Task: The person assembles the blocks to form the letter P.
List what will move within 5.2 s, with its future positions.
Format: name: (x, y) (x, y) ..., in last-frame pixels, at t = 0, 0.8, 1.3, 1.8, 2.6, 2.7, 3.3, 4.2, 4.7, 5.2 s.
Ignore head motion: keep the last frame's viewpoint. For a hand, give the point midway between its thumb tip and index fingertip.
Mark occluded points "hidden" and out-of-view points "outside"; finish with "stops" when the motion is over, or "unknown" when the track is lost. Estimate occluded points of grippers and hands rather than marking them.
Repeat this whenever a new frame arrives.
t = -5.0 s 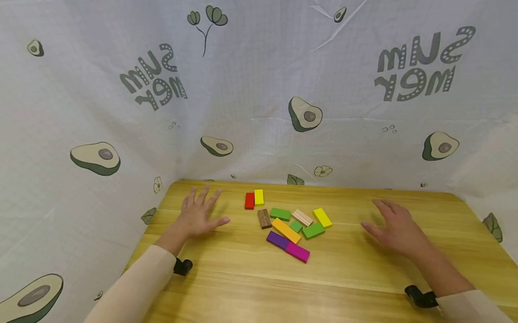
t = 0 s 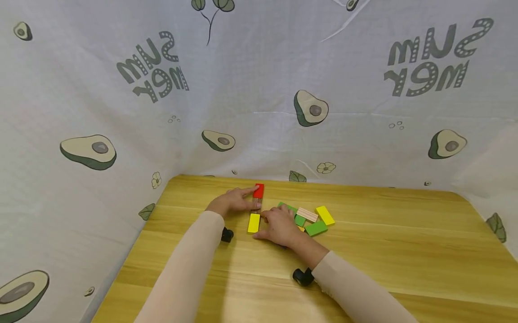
long orange block: (301, 229) (301, 229) (284, 227) (276, 223) (247, 247) stops
purple block: (274, 233) (274, 233) (274, 233) (274, 233) (274, 233) (274, 233) (274, 233) (274, 233) (272, 244) (247, 279)
right hand: (265, 230) (291, 216) (296, 225) (286, 229) (260, 254) (259, 254) (259, 252) (264, 246) (281, 251) (255, 286)

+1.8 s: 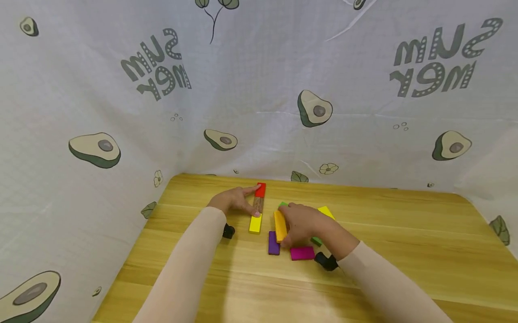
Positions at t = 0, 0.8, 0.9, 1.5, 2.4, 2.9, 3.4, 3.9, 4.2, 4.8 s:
long orange block: (280, 225) (251, 249) stops
purple block: (274, 243) (274, 243) (274, 243) (274, 243) (274, 243) (277, 246) (251, 282) (250, 277) stops
right hand: (288, 230) (262, 256) (261, 255) (261, 253) (266, 248) (283, 253) (257, 288) (255, 275) (255, 275) (301, 212)

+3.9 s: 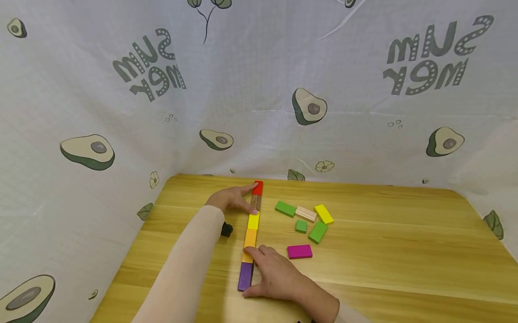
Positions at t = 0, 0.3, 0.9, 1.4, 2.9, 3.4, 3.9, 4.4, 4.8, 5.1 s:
green rectangular block: (285, 208) (285, 208) (284, 208) (278, 194) (271, 181) stops
light striped wooden block: (306, 214) (306, 214) (306, 214) (306, 214) (306, 214) (306, 214) (305, 214) (296, 189) (289, 182) (289, 182)
right hand: (251, 275) (251, 274) (297, 211) (291, 196) (285, 181) (286, 184) (319, 218) (313, 192) (306, 185) (304, 183)

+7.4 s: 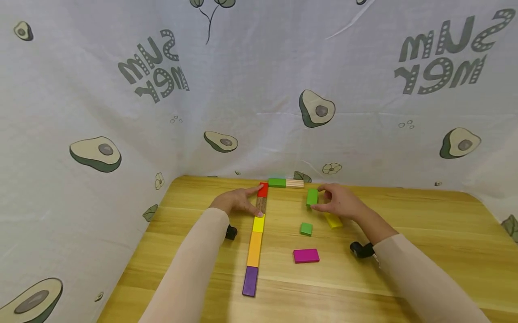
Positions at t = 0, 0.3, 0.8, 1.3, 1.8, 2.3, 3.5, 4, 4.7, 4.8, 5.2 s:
small green square block: (306, 229) (306, 229) (306, 229) (306, 229) (306, 228) (290, 217) (270, 214) stops
magenta block: (306, 256) (306, 256) (306, 256) (306, 256) (306, 256) (306, 256) (306, 256) (298, 254) (286, 215) stops
right hand: (325, 202) (321, 197) (320, 196) (322, 194) (320, 232) (304, 224) (288, 219) (316, 261) (303, 221) stops

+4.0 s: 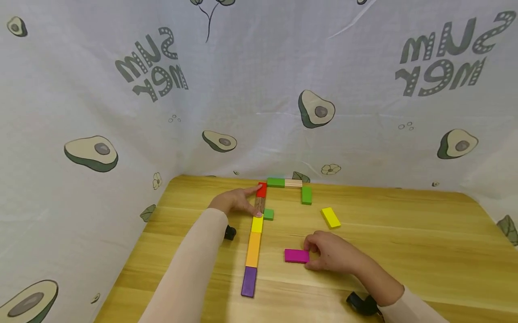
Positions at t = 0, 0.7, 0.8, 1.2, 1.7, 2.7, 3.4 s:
magenta block: (297, 256) (284, 216) stops
yellow block: (331, 217) (331, 217) (331, 217) (331, 217) (329, 214) (307, 213) (304, 212)
right hand: (314, 263) (302, 222) (301, 222) (300, 221) (331, 213) (317, 218) (315, 217)

